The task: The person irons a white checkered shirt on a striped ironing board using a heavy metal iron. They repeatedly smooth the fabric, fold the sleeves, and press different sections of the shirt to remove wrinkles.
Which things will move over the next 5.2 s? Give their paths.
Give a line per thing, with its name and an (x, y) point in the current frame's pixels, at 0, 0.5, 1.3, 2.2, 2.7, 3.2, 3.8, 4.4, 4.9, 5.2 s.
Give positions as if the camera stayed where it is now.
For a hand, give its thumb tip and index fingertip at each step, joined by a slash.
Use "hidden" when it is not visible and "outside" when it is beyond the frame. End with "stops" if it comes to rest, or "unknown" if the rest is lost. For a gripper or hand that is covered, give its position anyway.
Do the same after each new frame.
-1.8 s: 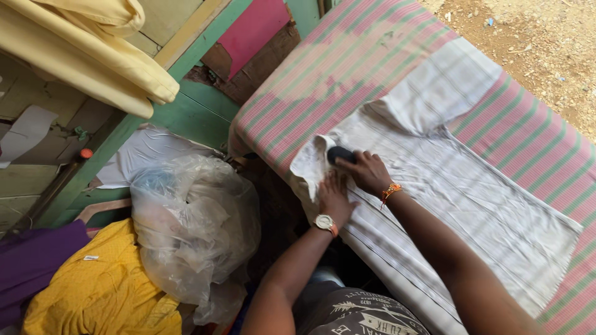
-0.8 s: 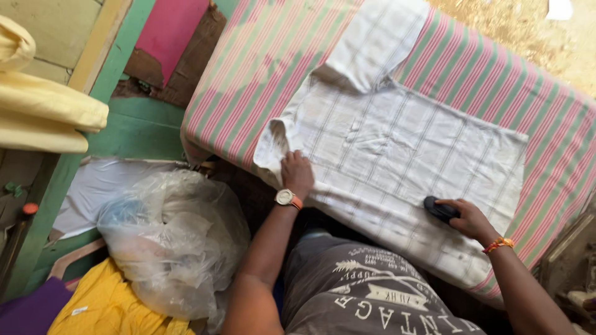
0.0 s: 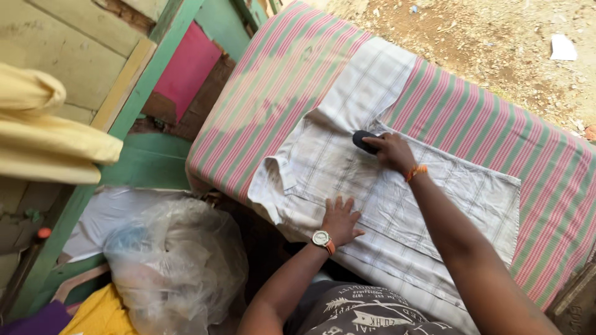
dark rolled cloth pad: (367, 141) (410, 125) (508, 203) (464, 197) (523, 269) (442, 194) outside outside stops
heavy metal iron: hidden hidden outside outside outside outside outside outside (443, 212) (406, 178)
left hand: (364, 235)/(363, 207) (375, 189)/(372, 182) (386, 167)/(386, 146) (377, 197)/(376, 170) (377, 197)/(380, 171) (407, 189)/(398, 162) (409, 193)/(401, 166) (418, 193)/(410, 165) (378, 173)/(367, 149) (355, 168)/(351, 154)
right hand: (373, 150)/(363, 138) (418, 133)/(414, 115) (516, 201)/(534, 182) (462, 206)/(475, 190) (522, 263)/(539, 253) (460, 210)/(456, 193) outside outside (451, 215)/(461, 202) (397, 173)/(413, 165)

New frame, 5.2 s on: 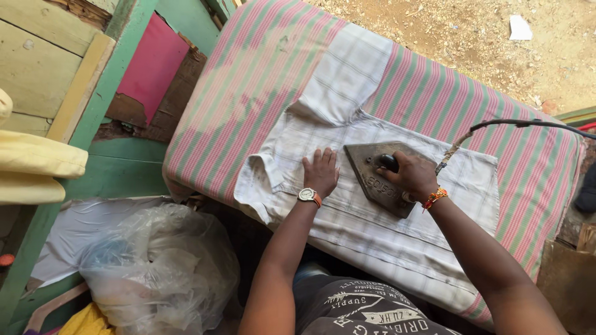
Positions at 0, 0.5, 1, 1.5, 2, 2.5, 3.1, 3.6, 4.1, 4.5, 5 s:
heavy metal iron: (386, 174) (371, 161) (371, 153) (367, 149) (364, 145) (347, 172) (334, 175) (312, 152) (295, 147) (289, 146) (283, 146)
white checkered shirt: (359, 191) (354, 188) (343, 182) (355, 205) (355, 205) (355, 205) (345, 163) (340, 169) (336, 165) (340, 161) (363, 170)
left hand: (337, 169)/(331, 155) (284, 127)/(281, 126) (291, 122)/(290, 122) (325, 155)/(319, 152) (338, 229)/(334, 209) (299, 196)/(299, 190) (273, 181)/(260, 163) (274, 185)/(260, 167) (271, 184)/(259, 168) (273, 197)/(268, 176) (311, 224)/(300, 200)
right hand: (378, 174)/(393, 164) (358, 171)/(375, 154) (354, 161)/(373, 145) (352, 158)/(372, 142) (367, 138)/(367, 138) (343, 173)/(358, 161) (310, 169)/(324, 160) (284, 141)/(299, 132) (270, 143)/(279, 130) (260, 144)/(269, 131) (259, 146)/(258, 118)

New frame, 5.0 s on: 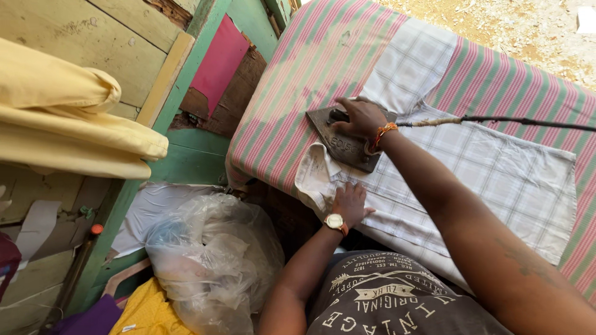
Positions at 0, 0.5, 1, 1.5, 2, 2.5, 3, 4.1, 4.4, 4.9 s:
heavy metal iron: (346, 135) (368, 158) (389, 181) (384, 179) (362, 177) (355, 171) (359, 181) (388, 182) (426, 169) (465, 142)
white checkered shirt: (433, 158) (433, 158) (447, 159) (441, 165) (424, 158) (416, 146) (436, 175) (474, 195) (478, 187) (468, 192)
left hand: (375, 211)/(363, 187) (353, 201)/(358, 192) (327, 174)/(334, 169) (326, 172)/(330, 170) (307, 156)/(302, 149) (314, 142)/(306, 145) (304, 135)/(306, 142) (383, 188)/(377, 176) (421, 175)/(413, 166) (466, 143)/(455, 133)
right hand: (335, 129)/(336, 102) (363, 149)/(355, 127) (384, 180)/(395, 171) (376, 178)/(382, 166) (360, 184)/(363, 173) (353, 180)/(359, 170) (366, 160)/(370, 160) (544, 266)/(562, 288) stops

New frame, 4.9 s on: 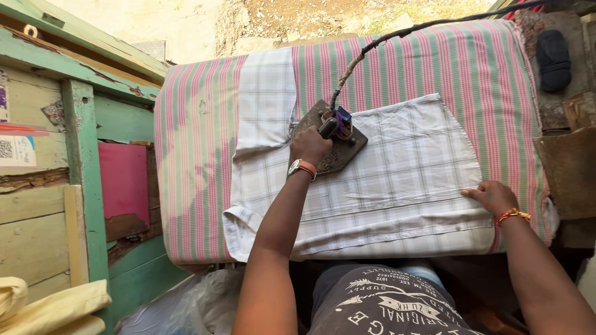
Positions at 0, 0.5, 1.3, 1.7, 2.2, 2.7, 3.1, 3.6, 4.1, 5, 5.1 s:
heavy metal iron: (328, 140) (335, 138) (359, 140) (369, 133) (364, 131) (416, 125) (439, 117) (426, 123) (361, 150) (313, 192) (309, 193)
white checkered shirt: (359, 177) (346, 174) stops
left hand: (327, 142)/(317, 136) (333, 136)/(320, 133) (357, 137)/(354, 133) (369, 121)/(367, 122) (366, 124)/(361, 123) (423, 116)/(419, 114) (456, 105)/(455, 97) (382, 224)/(369, 200) (371, 232)/(361, 207) (316, 240)/(303, 218) (311, 241)/(299, 223)
right hand: (460, 192)/(484, 202) (396, 137)/(400, 120) (428, 124)/(435, 97) (428, 121)/(434, 95) (434, 118)/(435, 97) (458, 98)/(454, 82) (483, 82)/(480, 73) (433, 110)/(434, 108) (367, 139)/(366, 134) (311, 186)/(321, 172) (312, 191)/(315, 176)

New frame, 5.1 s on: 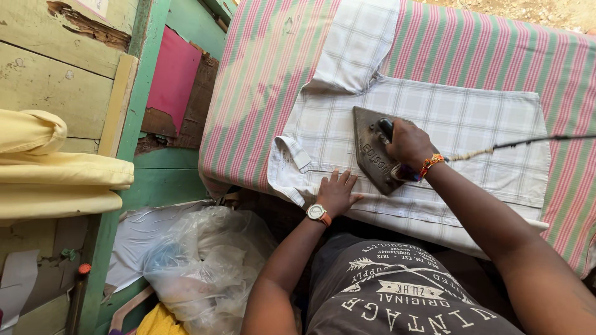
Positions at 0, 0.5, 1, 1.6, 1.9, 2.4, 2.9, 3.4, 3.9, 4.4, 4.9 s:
heavy metal iron: (384, 146) (378, 158) (379, 150) (408, 162) (438, 171) (443, 173) (475, 177) (515, 186) (543, 188) (539, 186) (476, 179)
left hand: (362, 196)/(354, 175) (339, 149)/(338, 148) (374, 157)/(370, 149) (401, 167)/(402, 162) (433, 174)/(432, 169) (438, 178)/(436, 171) (471, 184)/(467, 177) (513, 192)/(510, 186) (549, 196)/(540, 189) (511, 235)/(527, 217) (391, 213)/(395, 186)
right hand: (389, 144)/(397, 131) (361, 165)/(371, 152) (500, 169)/(521, 155) (507, 175)/(529, 158) (509, 174)/(527, 158) (514, 189)/(527, 168) (525, 200)/(539, 174) (542, 205)/(551, 181) outside (536, 190)/(544, 175) (470, 182)/(484, 168)

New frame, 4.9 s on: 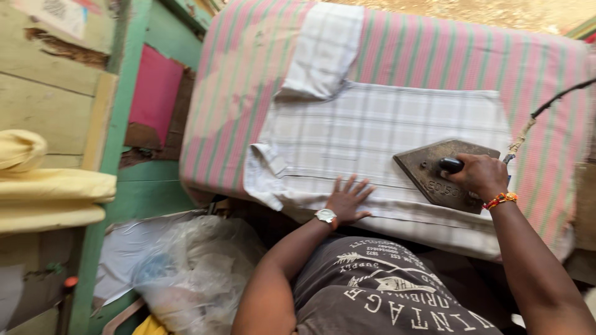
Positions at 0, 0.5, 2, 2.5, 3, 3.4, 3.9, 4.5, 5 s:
heavy metal iron: (447, 174) (343, 157) (313, 151) (408, 153) (485, 156) (502, 141) (476, 96) (385, 97) (357, 128)
white checkered shirt: (368, 144) (368, 144) (381, 145) (360, 149) (370, 158) stops
left hand: (371, 214)/(373, 187) (305, 192)/(295, 175) (285, 183)/(285, 184) (287, 180)/(284, 180) (365, 142)/(358, 122) (374, 145)/(365, 121) (376, 147)/(366, 123) (371, 171)/(363, 151) (344, 202)/(339, 178)
right hand: (441, 177)/(454, 163) (332, 156)/(338, 141) (297, 144)/(295, 120) (416, 137)/(425, 118) (500, 144)/(521, 132) (509, 134)/(526, 127) (479, 90)/(487, 88) (388, 86)/(388, 82) (366, 118)/(367, 110)

